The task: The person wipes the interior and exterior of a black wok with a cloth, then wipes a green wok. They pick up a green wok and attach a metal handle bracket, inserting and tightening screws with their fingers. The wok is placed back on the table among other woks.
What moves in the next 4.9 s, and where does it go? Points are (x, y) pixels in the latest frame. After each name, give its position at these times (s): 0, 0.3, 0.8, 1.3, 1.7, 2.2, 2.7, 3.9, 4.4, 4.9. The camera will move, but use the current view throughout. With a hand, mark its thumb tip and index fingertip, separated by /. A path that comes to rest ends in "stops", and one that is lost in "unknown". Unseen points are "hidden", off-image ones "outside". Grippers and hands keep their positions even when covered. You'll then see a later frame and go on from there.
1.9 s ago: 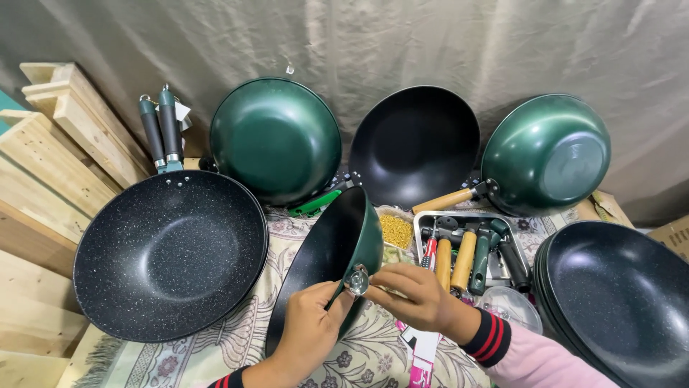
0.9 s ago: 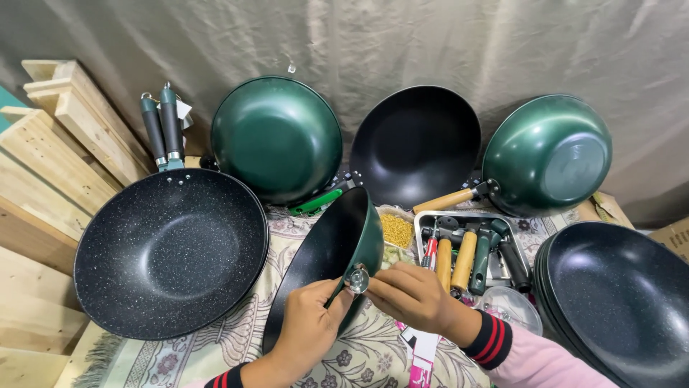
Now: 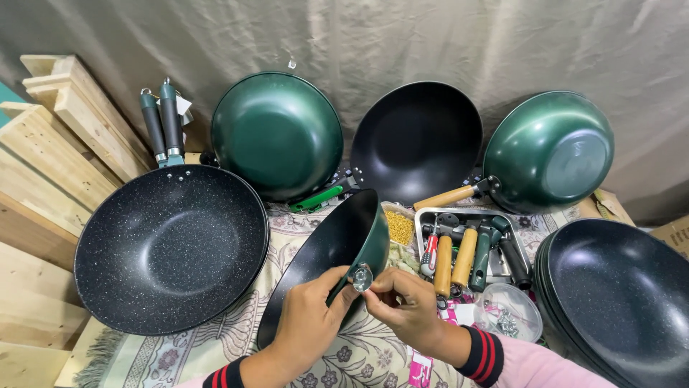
green wok with black interior: (326, 262) (324, 264) (324, 267) (326, 266) (327, 267) (341, 255) (342, 254) (343, 255) (341, 255) (335, 262)
metal handle bracket: (361, 278) (354, 275) (366, 295) (364, 302) (362, 301) (337, 284) (334, 283) (339, 280) (339, 279) (350, 288)
left hand: (359, 285)/(357, 275) (350, 284)/(337, 277) (356, 302)/(345, 294) (362, 306)/(346, 296) (348, 307)/(345, 300) (340, 291)/(324, 288) (341, 288)/(319, 286) (349, 283)/(320, 290) (348, 288)/(324, 287) (354, 291)/(332, 292)
right hand: (364, 291)/(376, 295) (364, 288)/(368, 283) (382, 253)/(372, 252) (381, 255)/(374, 260) (391, 258)/(376, 248) (490, 289)/(487, 290) (507, 312)/(510, 320) (504, 312)/(505, 313) (511, 314)/(512, 315) (515, 308)/(512, 304)

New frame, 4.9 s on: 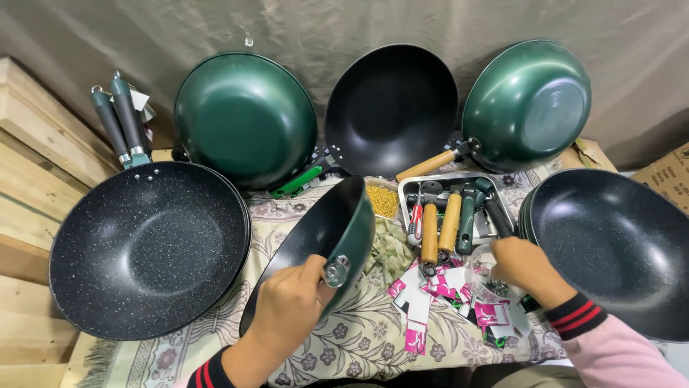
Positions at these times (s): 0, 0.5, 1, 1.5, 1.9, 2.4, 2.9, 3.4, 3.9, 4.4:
green wok with black interior: (318, 248) (315, 249) (301, 260) (302, 262) (301, 264) (301, 264) (301, 251) (305, 251) (321, 237) (325, 241)
metal handle bracket: (336, 272) (338, 276) (334, 277) (334, 277) (333, 277) (334, 277) (329, 272) (330, 266) (322, 266) (319, 267)
left hand: (339, 274)/(319, 278) (337, 277)/(321, 278) (332, 280)/(321, 269) (333, 280)/(323, 266) (333, 278)/(323, 264) (335, 278)/(323, 265) (331, 274)/(322, 273) (334, 266)/(336, 267) (325, 266)/(326, 251) (325, 267)/(321, 256)
right hand: (505, 267)/(502, 264) (383, 218)/(392, 212) (332, 250)/(329, 259) (335, 258)/(329, 265) (333, 259)/(327, 266) (335, 258)/(329, 264) (340, 248)/(327, 252) (329, 244)/(328, 244) (455, 241)/(454, 239) (483, 275)/(478, 275)

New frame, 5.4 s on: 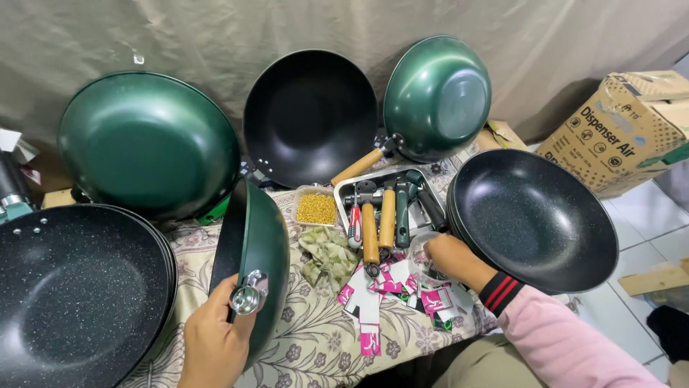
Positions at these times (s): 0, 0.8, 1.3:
green wok with black interior: (251, 264) (244, 261) (235, 267)
right hand: (444, 256)/(434, 261) (429, 262)/(435, 264) (382, 238)/(388, 234)

